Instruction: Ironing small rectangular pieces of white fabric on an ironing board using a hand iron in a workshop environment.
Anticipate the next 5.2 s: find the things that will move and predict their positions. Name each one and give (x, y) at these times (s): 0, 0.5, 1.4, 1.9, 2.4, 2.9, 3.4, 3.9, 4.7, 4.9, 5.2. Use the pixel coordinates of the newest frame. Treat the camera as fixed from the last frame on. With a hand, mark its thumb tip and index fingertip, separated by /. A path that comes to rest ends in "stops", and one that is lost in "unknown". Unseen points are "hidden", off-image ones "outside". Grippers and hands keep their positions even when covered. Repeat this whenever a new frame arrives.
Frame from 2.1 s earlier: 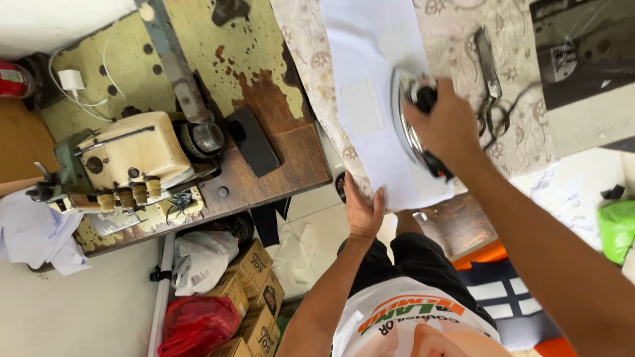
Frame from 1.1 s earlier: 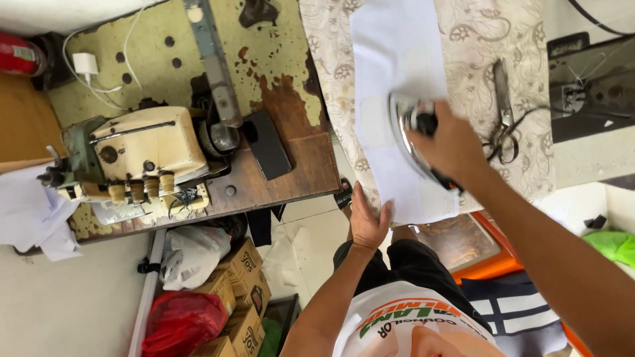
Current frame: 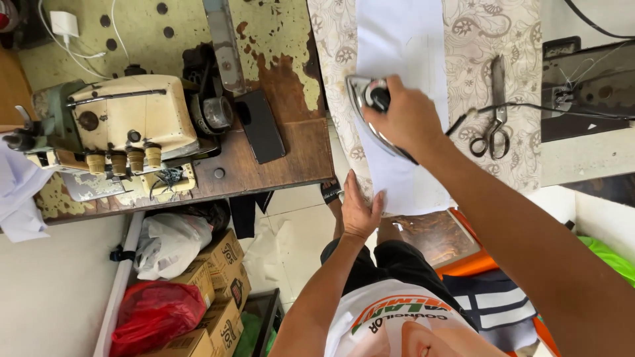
chrome iron with black handle: (379, 114) (379, 123) (374, 88) (384, 132) (452, 111) (609, 231) (573, 236) (537, 204) (528, 278) (546, 249) (568, 199)
left hand: (380, 194)/(351, 172) (382, 195)/(352, 173) (381, 194)/(352, 173) (382, 194)/(352, 173) (382, 193)/(353, 171) (380, 194)/(351, 170) (381, 190)/(350, 170) (368, 173)/(343, 168) (385, 178)/(370, 185) (394, 179)/(372, 185) (389, 172)/(368, 178)
right hand: (364, 108)/(384, 87) (366, 114)/(387, 94) (360, 72)/(383, 56) (368, 118)/(391, 105) (474, 88)/(488, 86) outside (598, 254)/(616, 234) (535, 201)/(562, 197) (525, 286)/(537, 272) (536, 255)/(560, 243) (557, 202)/(584, 193)

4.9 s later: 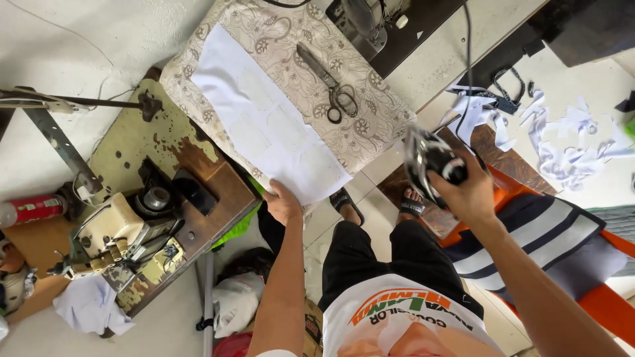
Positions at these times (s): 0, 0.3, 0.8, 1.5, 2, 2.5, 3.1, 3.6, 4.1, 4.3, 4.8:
chrome iron with black handle: (435, 166) (400, 116) (440, 196) (459, 188) (427, 149) (399, 115) (505, 74) (402, 152) (388, 135) (415, 140) (403, 104)
left hand: (273, 180)/(276, 191) (270, 176)/(273, 186) (269, 180)/(265, 188) (265, 180)/(270, 187) (263, 181)/(269, 186) (271, 177)/(267, 183) (268, 178)/(276, 189) (270, 180)/(270, 185) (264, 179)/(271, 184) stops
right hand: (425, 177)/(448, 152) (392, 124)/(410, 102) (440, 194)/(460, 169) (513, 187)/(484, 188) (460, 138)/(474, 160) (395, 113)/(414, 100) (517, 79)/(548, 62) (471, 120)/(400, 108) (440, 106)/(390, 79) (445, 132)/(455, 123) (412, 95)/(422, 100)

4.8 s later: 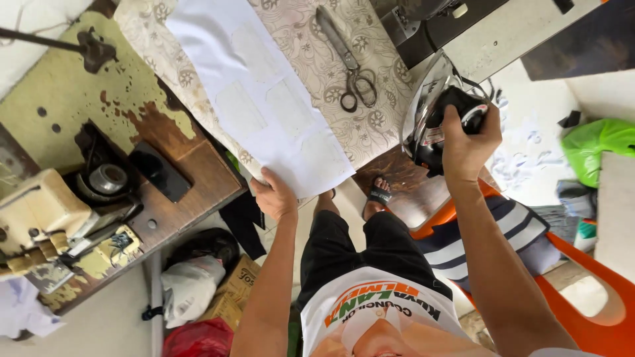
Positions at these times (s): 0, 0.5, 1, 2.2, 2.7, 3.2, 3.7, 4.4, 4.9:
chrome iron with black handle: (440, 117) (520, 124) (302, 147) (288, 124) (289, 116) (261, 74) (232, 42) (238, 105) (263, 136)
left hand: (262, 171)/(266, 178) (263, 172)/(259, 176) (264, 173)/(254, 175) (237, 61)/(222, 43) (239, 45)/(221, 25) (227, 25)/(209, 10) (180, 3)/(176, 4) (188, 17)/(176, 1) (185, 22)/(171, 4)
right hand: (452, 109)/(461, 116) (553, 122)/(576, 119) (274, 145)/(302, 117) (269, 132)/(301, 110) (278, 133)/(303, 109) (244, 78)/(274, 59) (200, 30)/(228, 20) (214, 134)/(224, 103) (251, 164)/(252, 135)

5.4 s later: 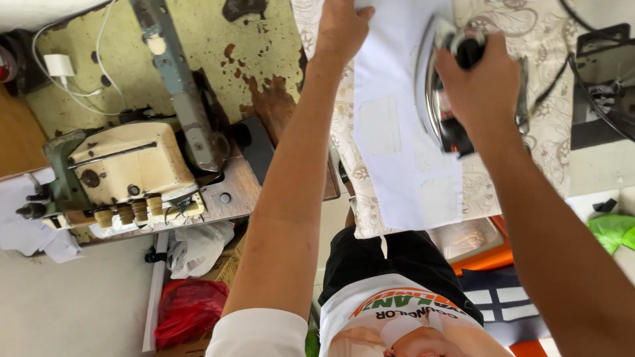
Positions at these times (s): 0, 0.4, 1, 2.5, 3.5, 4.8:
chrome iron with black handle: (451, 87) (446, 179) (444, 141) outside stops
long white fabric panel: (402, 109) (402, 109) (402, 109) (414, 226) (452, 324) (505, 299)
left hand: (371, 10)/outside (367, 12)/outside (372, 18)/(366, 7) (417, 295)/(408, 268) (448, 281)/(455, 265) unknown
right hand: (443, 53)/(467, 57) (435, 176)/(461, 163) (436, 129)/(463, 120) (614, 260)/(624, 240) outside outside

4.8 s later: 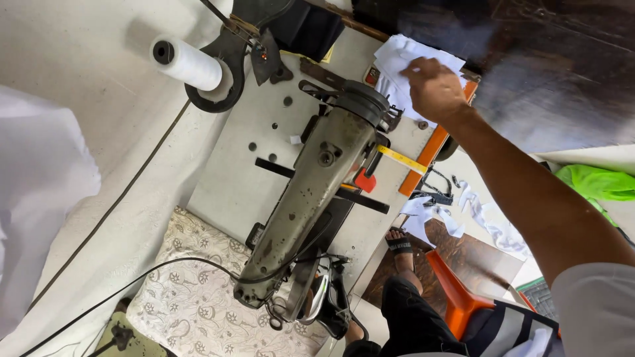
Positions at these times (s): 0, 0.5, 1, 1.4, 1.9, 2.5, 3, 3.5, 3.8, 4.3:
chrome iron with black handle: (327, 297) (327, 297) (327, 297) (327, 297) (327, 297) (327, 297) (327, 297) (349, 333) outside outside
stack of small white fabric pieces: (415, 67) (409, 83) (407, 66) (424, 327) outside outside stops
small white fabric rectangle: hidden hidden hidden hidden hidden hidden outside (248, 347) (244, 339) (223, 353)
right hand: (415, 82)/(399, 72) (401, 87)/(390, 80) (427, 27)/(421, 16) (456, 266)/(461, 249) outside outside (342, 326)/(339, 307) (358, 341)/(362, 335) outside outside

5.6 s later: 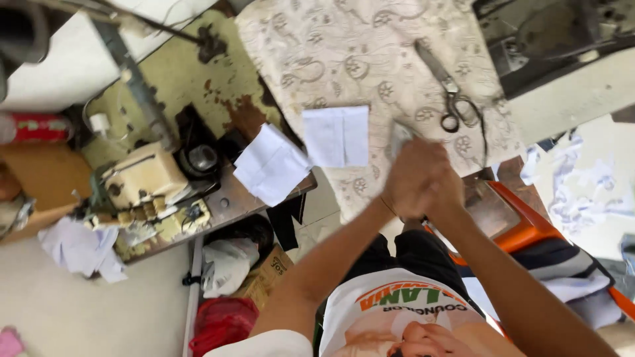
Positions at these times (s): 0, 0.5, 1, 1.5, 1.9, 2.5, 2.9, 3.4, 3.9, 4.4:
chrome iron with black handle: (409, 164) (458, 209) (387, 139) (381, 128) (367, 105) (341, 139) (343, 129) (370, 115) (380, 126) (344, 141)
small white fabric rectangle: (336, 137) (348, 140) (352, 130) stops
left hand: (439, 180)/(433, 188) (335, 117)/(347, 110) (342, 128)/(338, 111) (342, 129)/(335, 109) (336, 130)/(330, 111) (340, 167)/(316, 157) stops
right hand: (420, 185)/(424, 177) (460, 214)/(478, 199) (375, 149)/(397, 123) (373, 129)/(398, 112) (355, 101)/(377, 83) (336, 139)/(347, 116) (330, 130)/(349, 108) (360, 112)/(386, 93) (372, 123)/(393, 105) (356, 155)/(351, 133)

